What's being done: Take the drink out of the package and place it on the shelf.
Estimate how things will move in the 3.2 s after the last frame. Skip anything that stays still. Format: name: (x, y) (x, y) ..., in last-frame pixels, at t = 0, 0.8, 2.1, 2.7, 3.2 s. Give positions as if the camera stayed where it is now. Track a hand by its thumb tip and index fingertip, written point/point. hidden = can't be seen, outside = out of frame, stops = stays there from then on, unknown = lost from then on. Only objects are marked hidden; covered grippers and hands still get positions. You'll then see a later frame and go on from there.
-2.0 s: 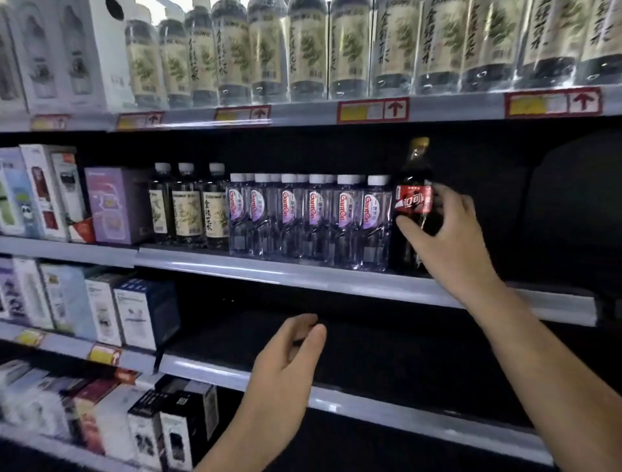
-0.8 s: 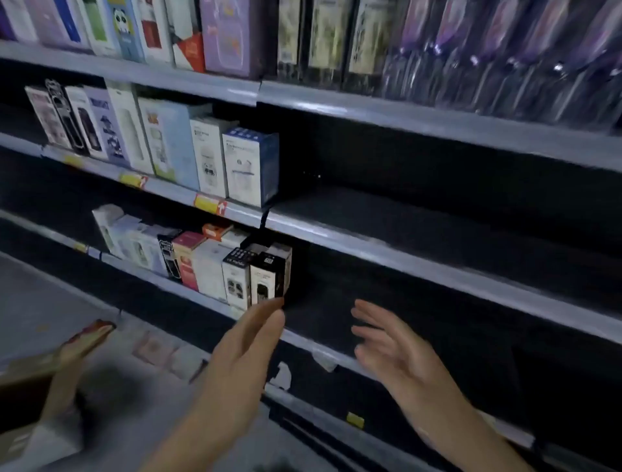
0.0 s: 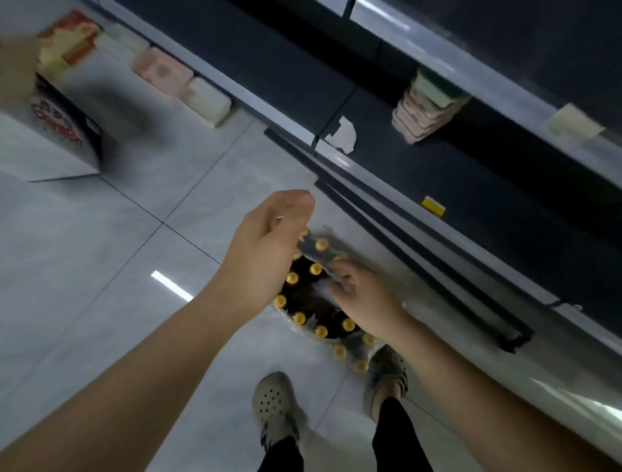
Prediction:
left hand: (310, 194)/(317, 191) (271, 241)/(287, 240) unknown
right hand: (328, 285)/(326, 268) (316, 284)/(321, 275) unknown

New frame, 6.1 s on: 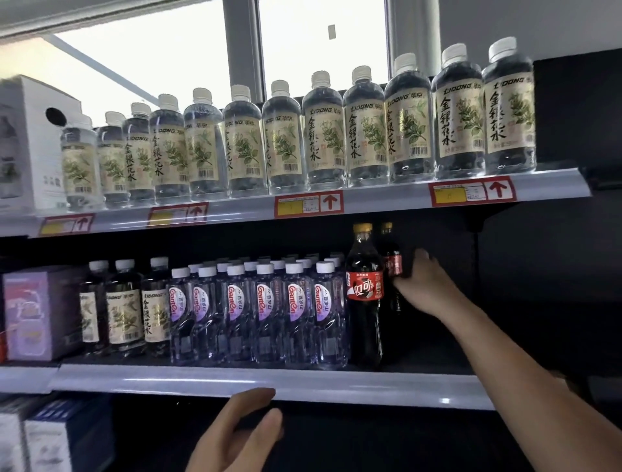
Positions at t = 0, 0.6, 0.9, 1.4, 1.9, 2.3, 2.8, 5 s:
left hand: (290, 404)/(288, 393) outside outside outside outside outside outside outside
right hand: (394, 279)/(410, 258) outside unknown

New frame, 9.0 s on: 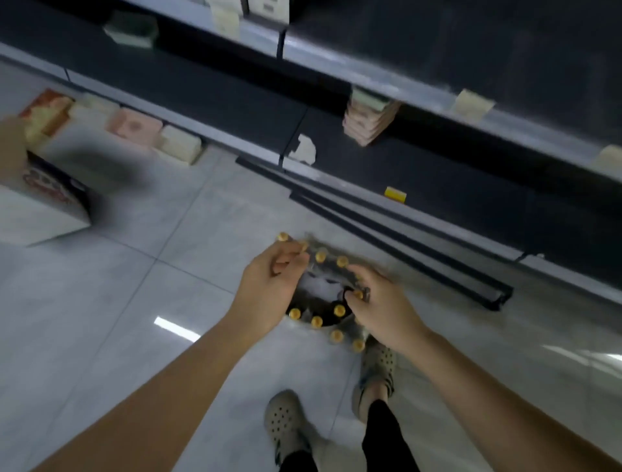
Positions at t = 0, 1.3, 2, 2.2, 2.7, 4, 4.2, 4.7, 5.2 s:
cola bottle with yellow cap and red label: (337, 311) (343, 284) hidden hidden hidden hidden hidden hidden hidden
left hand: (302, 260)/(307, 258) (355, 302)/(359, 270) unknown
right hand: (345, 292)/(345, 266) (348, 297)/(342, 280) unknown

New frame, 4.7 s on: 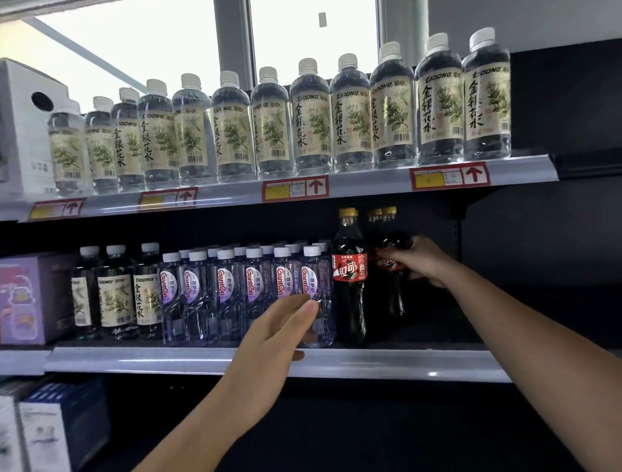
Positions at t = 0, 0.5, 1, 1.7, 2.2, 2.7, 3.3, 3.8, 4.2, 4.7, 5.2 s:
cola bottle with yellow cap and red label: (392, 263) (383, 265) stops
left hand: (312, 305)/(317, 288) (311, 311)/(318, 303) (248, 369)/(268, 362) outside outside outside outside outside outside unknown
right hand: (377, 252)/(385, 248) (368, 253)/(377, 251) (328, 301)/(324, 276) outside outside outside outside outside outside unknown

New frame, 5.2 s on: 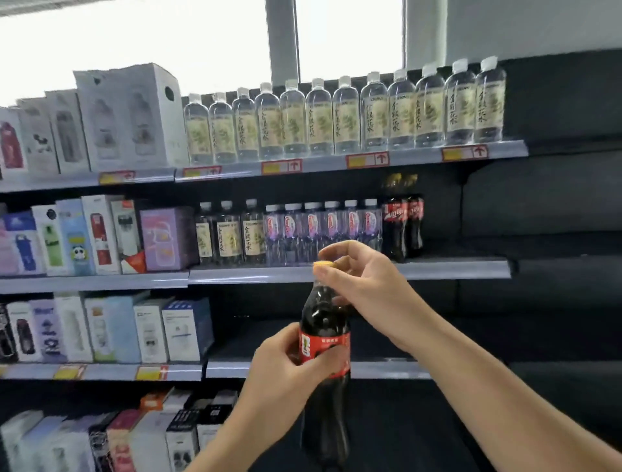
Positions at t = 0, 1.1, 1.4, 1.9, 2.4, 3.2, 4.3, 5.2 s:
cola bottle with yellow cap and red label: (325, 362) (441, 216) (444, 213) (428, 209) (419, 213) (423, 218) hidden hidden
left hand: (346, 351)/(341, 343) (429, 255)/(419, 251) (409, 254)/(407, 251) (393, 254)/(395, 254) (387, 260)/(391, 260) (340, 296)/(343, 301) outside outside
right hand: (312, 269)/(317, 255) (432, 195)/(432, 188) (435, 193)/(439, 184) (419, 196)/(427, 184) (412, 203)/(420, 183) (403, 246)/(408, 223) outside outside

